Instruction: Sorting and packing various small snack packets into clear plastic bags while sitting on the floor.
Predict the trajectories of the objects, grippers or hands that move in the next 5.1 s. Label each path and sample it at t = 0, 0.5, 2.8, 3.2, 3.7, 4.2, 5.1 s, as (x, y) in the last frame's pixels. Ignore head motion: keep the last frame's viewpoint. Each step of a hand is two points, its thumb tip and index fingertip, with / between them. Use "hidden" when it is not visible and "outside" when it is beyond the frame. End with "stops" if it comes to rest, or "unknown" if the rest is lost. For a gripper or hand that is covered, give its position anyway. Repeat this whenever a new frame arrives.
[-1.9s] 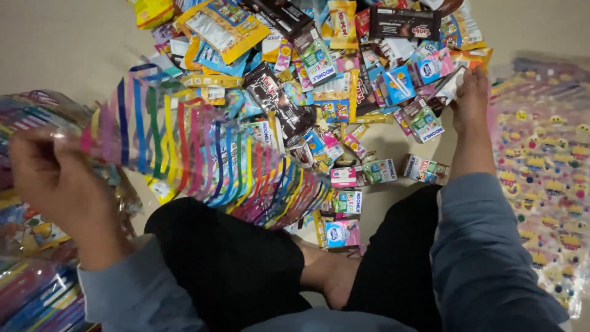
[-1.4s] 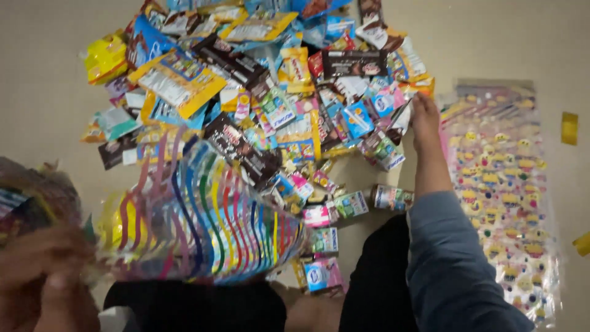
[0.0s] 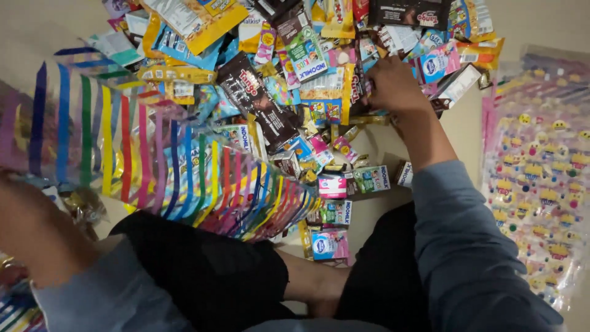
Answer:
rainbow-striped plastic gift bag: hidden hidden (242, 222) (279, 194) outside outside outside
clear gift bag with yellow prints and dots: (544, 184) (544, 184) (544, 184) (544, 184) (544, 184) (544, 184) (544, 204)
right hand: (367, 101)/(371, 80) (372, 114)/(375, 102) (313, 214)/(325, 173) (319, 206)/(331, 186) (450, 155)/(444, 140) (426, 153)/(424, 143) (482, 204)/(503, 205)

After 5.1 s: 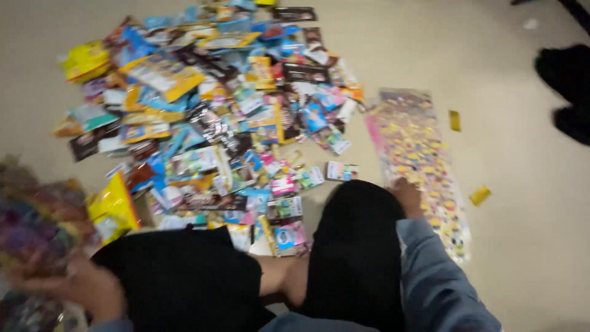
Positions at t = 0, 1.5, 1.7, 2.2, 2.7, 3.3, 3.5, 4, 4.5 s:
clear gift bag with yellow prints and dots: (419, 175) (269, 218) (240, 222) (229, 239) (247, 232) (244, 261) (235, 257) (225, 263) (231, 249)
small Indomilk carton: (243, 171) hidden hidden hidden (282, 139) (233, 202) (243, 211) (245, 220) (241, 230)
left hand: (75, 259)/(9, 267) (220, 222)/(223, 213) (203, 241)/(199, 231) (206, 224)/(208, 237) (212, 220)/(218, 218) (236, 221)/(231, 219) (223, 219)/(227, 217) (212, 232)/(214, 213) (220, 231)/(220, 211)
right hand: (386, 189)/(399, 185) (279, 254)/(277, 247) (274, 259)/(265, 246) (249, 181)/(255, 168) (288, 141)/(295, 147) (235, 211)/(240, 194) (241, 228)/(254, 201) (240, 246)/(258, 202) (242, 228)/(248, 231)

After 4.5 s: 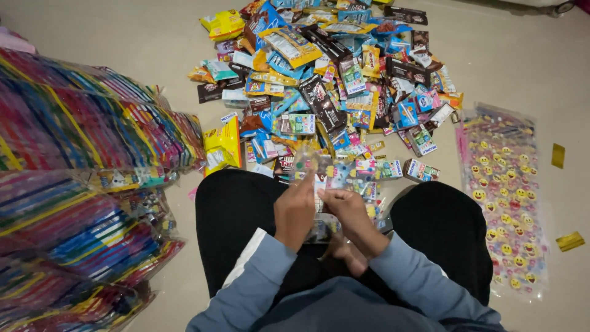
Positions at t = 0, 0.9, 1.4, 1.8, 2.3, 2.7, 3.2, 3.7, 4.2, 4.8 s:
clear gift bag with yellow prints and dots: (339, 194) (378, 160) (334, 162) (341, 162) (341, 162) (343, 177) (339, 182) (342, 190) (344, 199) (347, 194)
small Indomilk carton: (319, 194) (344, 178) hidden hidden hidden hidden hidden hidden hidden hidden
yellow Chiki Balls snack packet: (222, 148) (222, 148) (219, 145) (217, 114) (279, 53) (329, 62) (309, 85) (312, 140) (325, 167) (342, 165)
left hand: (308, 185)/(314, 168) (328, 129)/(347, 110) (249, 153)/(208, 134) (230, 131)/(194, 113) (265, 128)/(213, 39) (310, 117)/(264, 61) (285, 140)/(232, 78) (294, 169)/(262, 100) (312, 177)/(294, 125) (342, 161)/(315, 153)
right hand: (317, 193)/(319, 199) (459, 125)/(463, 149) (383, 134)/(389, 150) (391, 147)/(385, 146) (370, 171)/(364, 110) (366, 198)/(355, 146) (355, 145)/(364, 157) (351, 162)/(356, 136) (356, 181)/(363, 121) (372, 179)/(358, 127)

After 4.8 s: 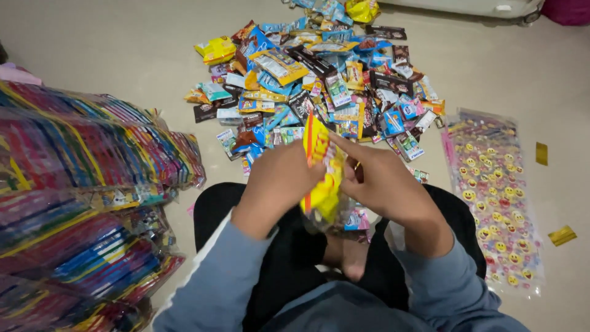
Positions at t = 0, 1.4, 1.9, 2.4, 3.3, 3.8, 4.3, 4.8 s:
clear gift bag with yellow prints and dots: (330, 198) (366, 145) (348, 142) (345, 146) (340, 140) (300, 131) (349, 161) (353, 146)
yellow Chiki Balls snack packet: (323, 171) (364, 161) (349, 163) (346, 162) (342, 158) (311, 145) (350, 166) (361, 166)
small pink candy: hidden hidden hidden hidden hidden hidden (366, 113) (347, 138)
left hand: (323, 167)/(300, 162) (330, 122)/(334, 120) (321, 108)/(313, 106) (315, 107)/(310, 107) (304, 102)/(299, 101) (239, 93)/(240, 94) (320, 154)/(335, 142) (302, 120)/(314, 108)
right hand: (352, 183)/(336, 136) (396, 163)/(386, 136) (412, 104)/(422, 84) (363, 225)/(366, 220) (363, 220)/(369, 214) (357, 216)/(359, 214) (365, 128)/(359, 99) (423, 131)/(424, 117)

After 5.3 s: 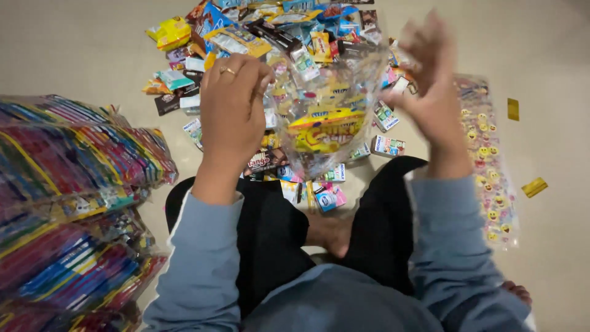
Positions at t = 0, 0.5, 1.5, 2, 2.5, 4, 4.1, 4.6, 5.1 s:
clear gift bag with yellow prints and dots: (324, 111) (328, 99) (347, 108) (316, 104) (334, 123) (349, 144) (348, 142) (350, 146) (338, 138)
yellow Chiki Balls snack packet: (325, 129) (325, 128) (326, 137) (313, 134) (318, 146) (342, 148) (339, 147) (340, 154) (320, 152)
left hand: (265, 85)/(268, 78) (277, 92)/(228, 60) (309, 176)/(293, 154) (311, 175)/(300, 162) (307, 181)/(297, 162) (305, 190)/(291, 142) (302, 192)/(293, 142) (308, 196)/(302, 148) (307, 197)/(296, 145)
right hand: (378, 105)/(418, 34) (341, 121)/(349, 116) (298, 158)/(363, 123) (309, 161)/(345, 122) (303, 162)/(344, 134) (310, 192)/(298, 174) (310, 195)/(298, 173) (302, 185)/(303, 176) (298, 186)/(302, 180)

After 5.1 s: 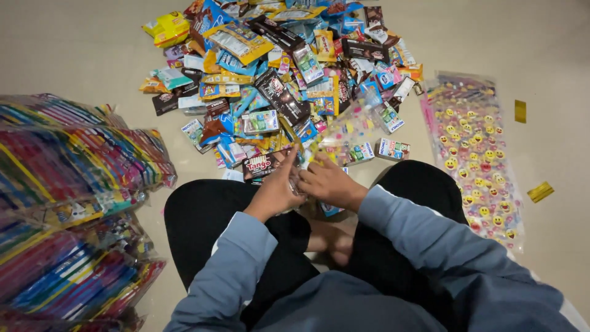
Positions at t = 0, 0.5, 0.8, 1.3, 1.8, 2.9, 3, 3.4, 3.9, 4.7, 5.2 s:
clear gift bag with yellow prints and dots: (339, 138) (336, 148) (335, 133) (317, 136) (316, 147) (317, 159) (316, 158) (319, 160) (318, 166) (304, 158) (319, 129)
yellow Chiki Balls snack packet: (321, 152) (315, 161) (327, 150) (322, 159) (319, 167) (307, 172) (308, 173) (308, 181) (312, 185) (303, 177) (319, 148)
left hand: (307, 198)/(296, 145) (294, 191)/(289, 143) (298, 185)/(294, 160) (294, 151)/(289, 141) (299, 139)/(289, 131) (329, 118)/(323, 117) (327, 116)/(325, 115) (328, 120)/(331, 112) (334, 120)/(327, 120) (277, 112)/(271, 107) (272, 98)/(274, 96)
right hand: (298, 187)/(302, 180) (314, 180)/(320, 157) (375, 119)/(362, 123) (349, 131)/(351, 121) (338, 148)/(341, 138) (315, 150)/(327, 160) (321, 157)/(323, 155) (319, 178)/(318, 164) (327, 199)/(327, 186) (359, 136)/(357, 130) (349, 144)/(355, 142)

